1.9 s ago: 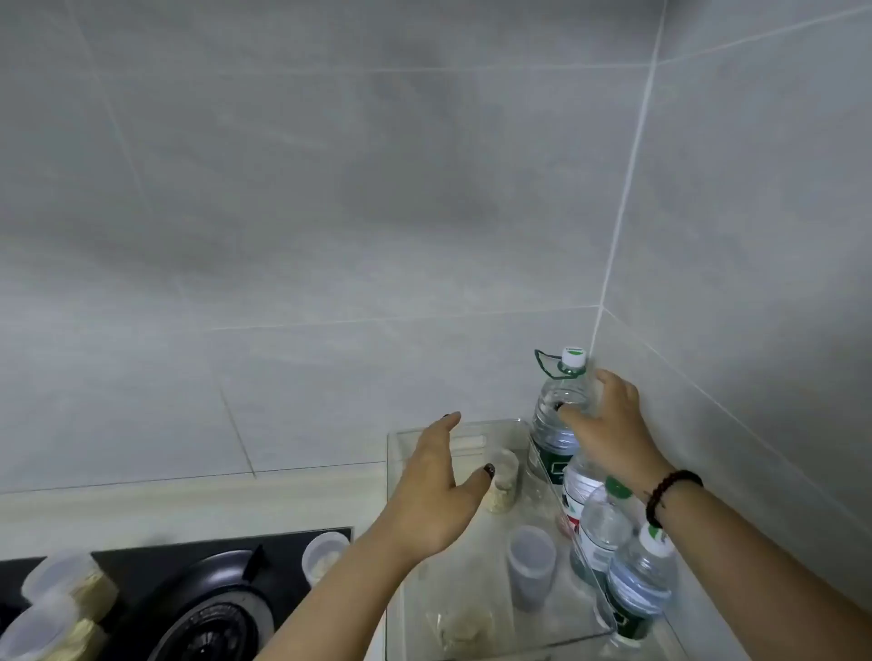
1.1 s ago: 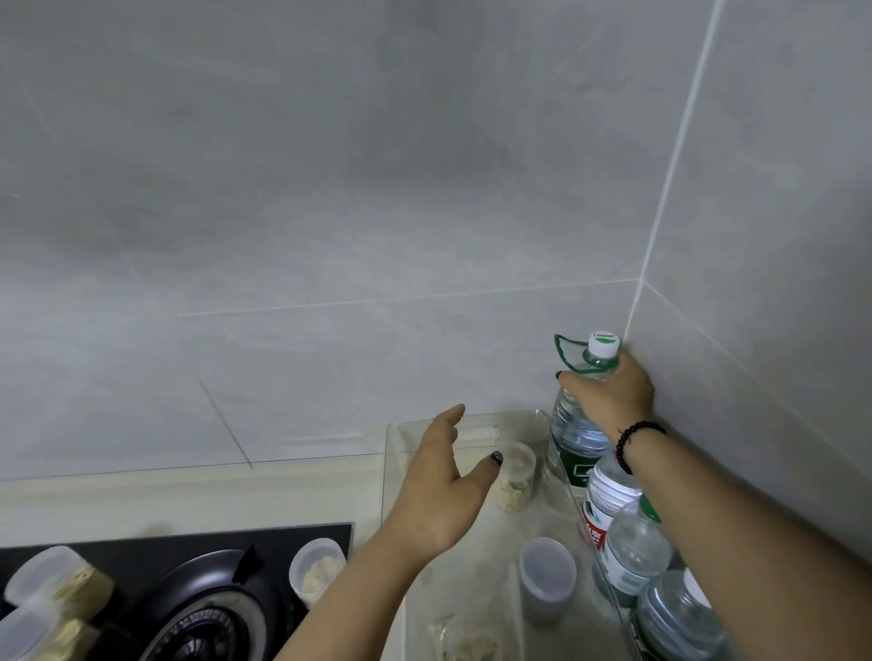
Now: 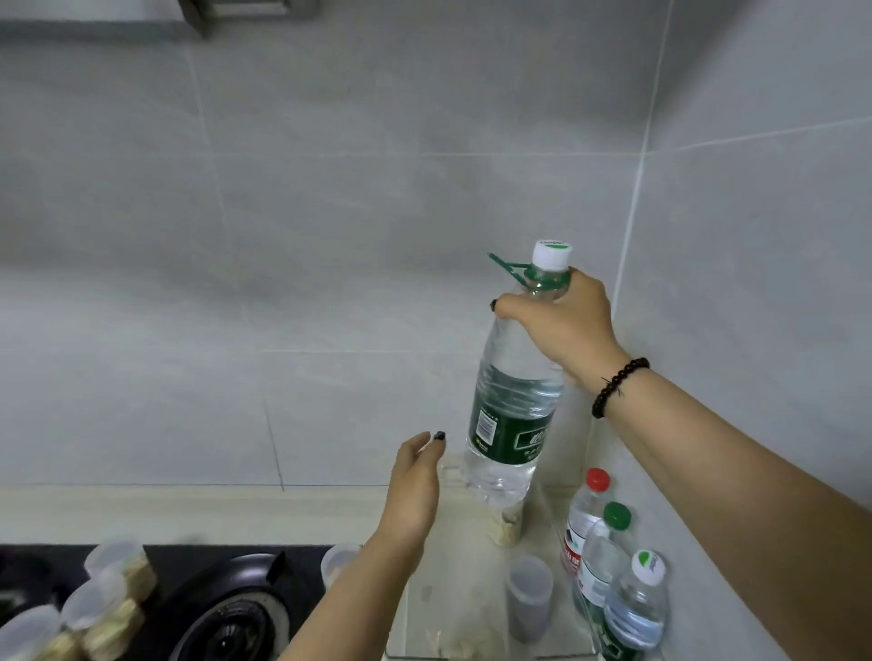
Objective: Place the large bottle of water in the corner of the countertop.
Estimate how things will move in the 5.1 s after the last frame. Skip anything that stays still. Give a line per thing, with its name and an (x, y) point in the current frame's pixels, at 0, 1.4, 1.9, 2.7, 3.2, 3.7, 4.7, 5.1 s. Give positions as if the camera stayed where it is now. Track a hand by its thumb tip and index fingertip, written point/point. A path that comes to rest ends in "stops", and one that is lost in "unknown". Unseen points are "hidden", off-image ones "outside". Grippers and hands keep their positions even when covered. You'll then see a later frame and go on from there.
large water bottle with green handle: (519, 382) outside hidden hidden hidden hidden hidden hidden
left hand: (440, 442)/(433, 432) outside unknown
right hand: (496, 301)/(514, 291) outside unknown

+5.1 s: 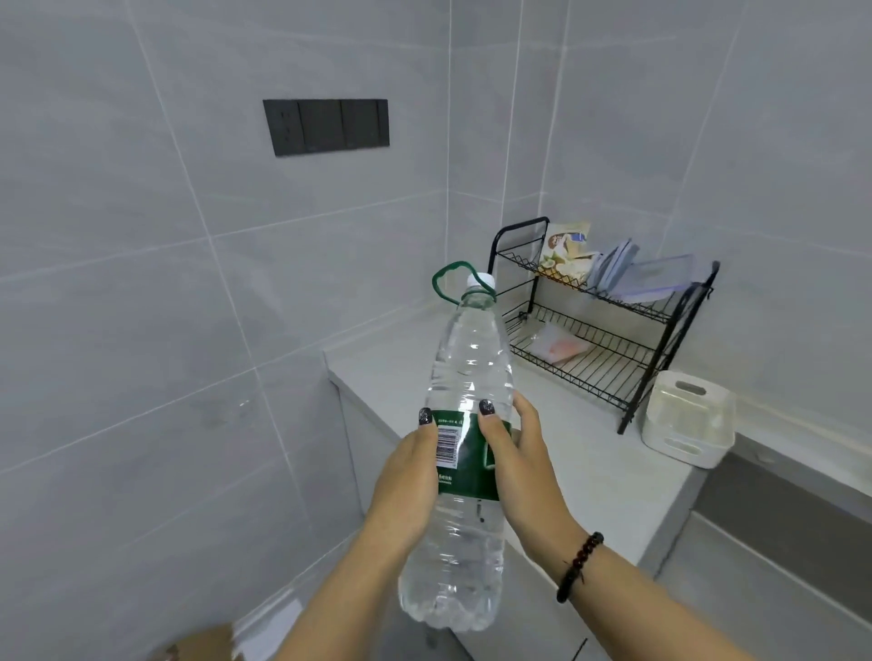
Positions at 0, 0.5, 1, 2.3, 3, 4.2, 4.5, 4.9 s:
large water bottle with green handle: (465, 447) (462, 359) (445, 301) (440, 280) (446, 272) stops
left hand: (426, 419)/(464, 440) (437, 343)/(461, 359) (423, 295)/(439, 301) (441, 262)/(437, 239) (448, 255)/(446, 236) (422, 261)/(426, 250) (435, 260)/(442, 251) (510, 301)/(521, 292)
right hand: (477, 411)/(489, 384) (466, 341)/(477, 321) (440, 302)/(455, 282) (423, 296)/(442, 279) (429, 284)/(448, 270) (446, 277)/(449, 268) (469, 279)/(469, 268) (565, 327)/(565, 312)

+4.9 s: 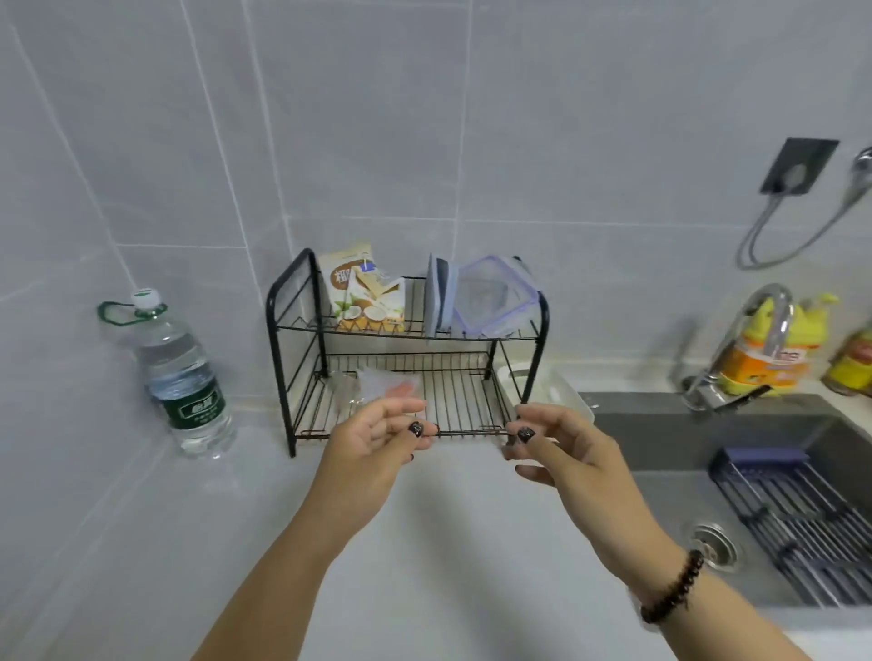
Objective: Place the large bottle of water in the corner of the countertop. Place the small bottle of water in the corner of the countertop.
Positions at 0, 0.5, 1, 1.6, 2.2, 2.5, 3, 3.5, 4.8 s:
left hand: (417, 431)/(429, 410) outside outside unknown
right hand: (527, 436)/(514, 414) outside unknown

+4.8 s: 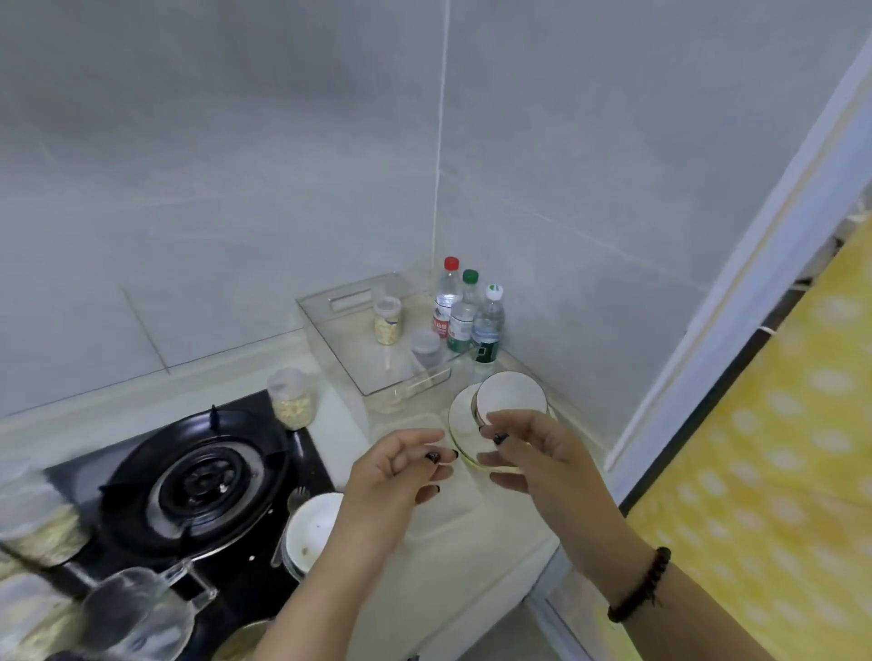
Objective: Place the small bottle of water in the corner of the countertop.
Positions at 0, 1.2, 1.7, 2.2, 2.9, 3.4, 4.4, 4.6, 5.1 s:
small white-capped water bottle: (488, 328) (488, 328) (488, 328) (489, 330) (502, 261) (462, 279) (414, 311) (407, 314) (390, 320)
left hand: (428, 462)/(444, 441) (419, 315)/(427, 302) (435, 303)/(440, 289) (424, 307)/(429, 292) (435, 305)/(441, 291) (477, 266)/(457, 271) (402, 279)/(423, 294) (395, 282)/(416, 296) (381, 285)/(404, 304)
right hand: (499, 442)/(483, 425) (498, 288)/(494, 280) (483, 297)/(494, 280) (488, 300)/(492, 303) (497, 211)/(503, 211) (458, 191)/(453, 193) (472, 259)/(482, 252) (466, 286)/(476, 280) (453, 312)/(467, 296)

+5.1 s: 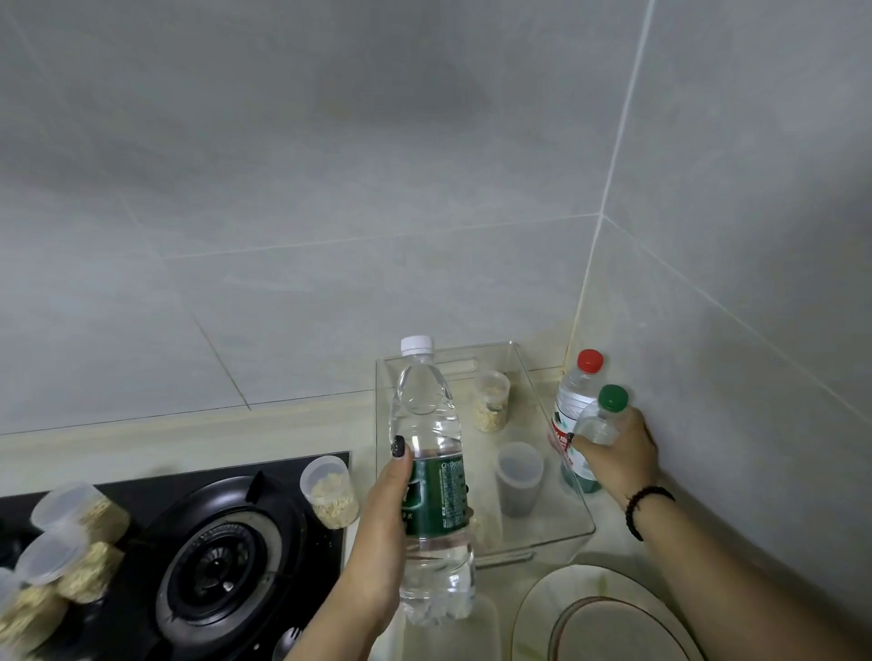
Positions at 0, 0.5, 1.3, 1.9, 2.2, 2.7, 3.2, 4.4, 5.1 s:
small white-capped water bottle: (432, 481) (439, 498) (401, 647) outside hidden hidden hidden hidden hidden
small green-capped water bottle: (594, 439) (632, 428) (584, 584) outside hidden hidden hidden hidden hidden
left hand: (408, 449)/(458, 464) (414, 471)/(467, 478) (342, 653)/(429, 607) outside unknown
right hand: (572, 442)/(604, 418) (601, 423)/(667, 391) (568, 488)/(524, 430) outside unknown

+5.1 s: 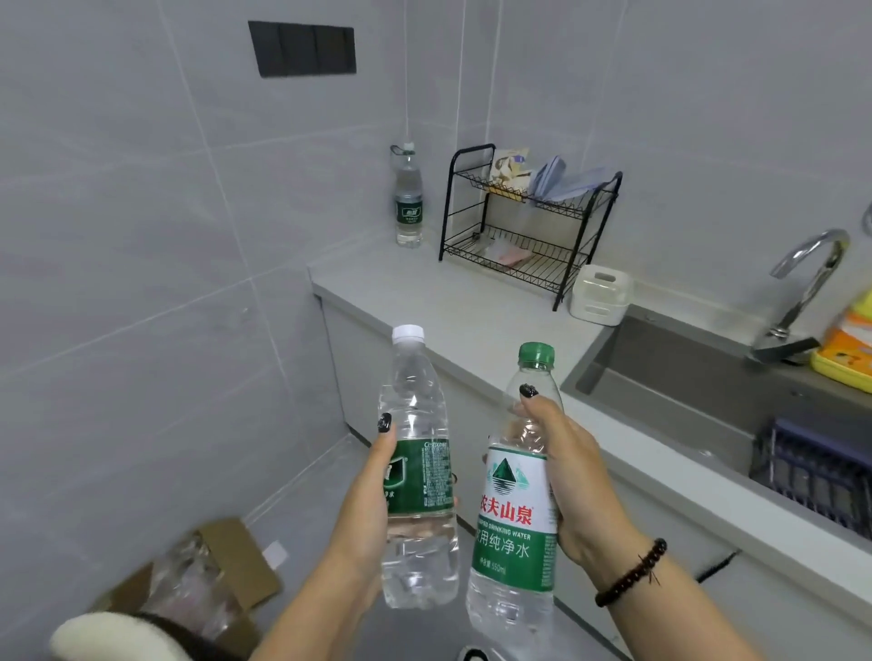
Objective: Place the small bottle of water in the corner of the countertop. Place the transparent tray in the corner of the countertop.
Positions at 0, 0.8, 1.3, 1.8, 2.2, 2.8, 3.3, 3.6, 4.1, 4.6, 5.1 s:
small white-capped water bottle: (416, 467) (363, 305) (341, 236) (372, 225) (393, 219) (427, 221) (437, 223) stops
small green-capped water bottle: (519, 500) (420, 295) (384, 243) (416, 222) (423, 212) (441, 210) (451, 221) (448, 223) (447, 222) (441, 204) (441, 204)
left hand: (394, 428)/(440, 450) (355, 269)/(377, 295) (347, 217)/(347, 228) (383, 215)/(374, 216) (405, 219)/(395, 214) (432, 226)/(430, 216) (441, 229)/(439, 220) (440, 225)/(436, 219) (429, 208)/(431, 209) (428, 199)/(435, 197) (435, 211)/(443, 210)
right hand: (512, 401)/(503, 414) (405, 247)/(403, 266) (382, 211)/(385, 218) (413, 197)/(418, 206) (419, 204)/(428, 203) (438, 214)/(449, 207) (447, 228)/(460, 218) (442, 229)/(456, 221) (443, 229)/(457, 216) (452, 214)/(456, 204) (456, 222)/(457, 216)

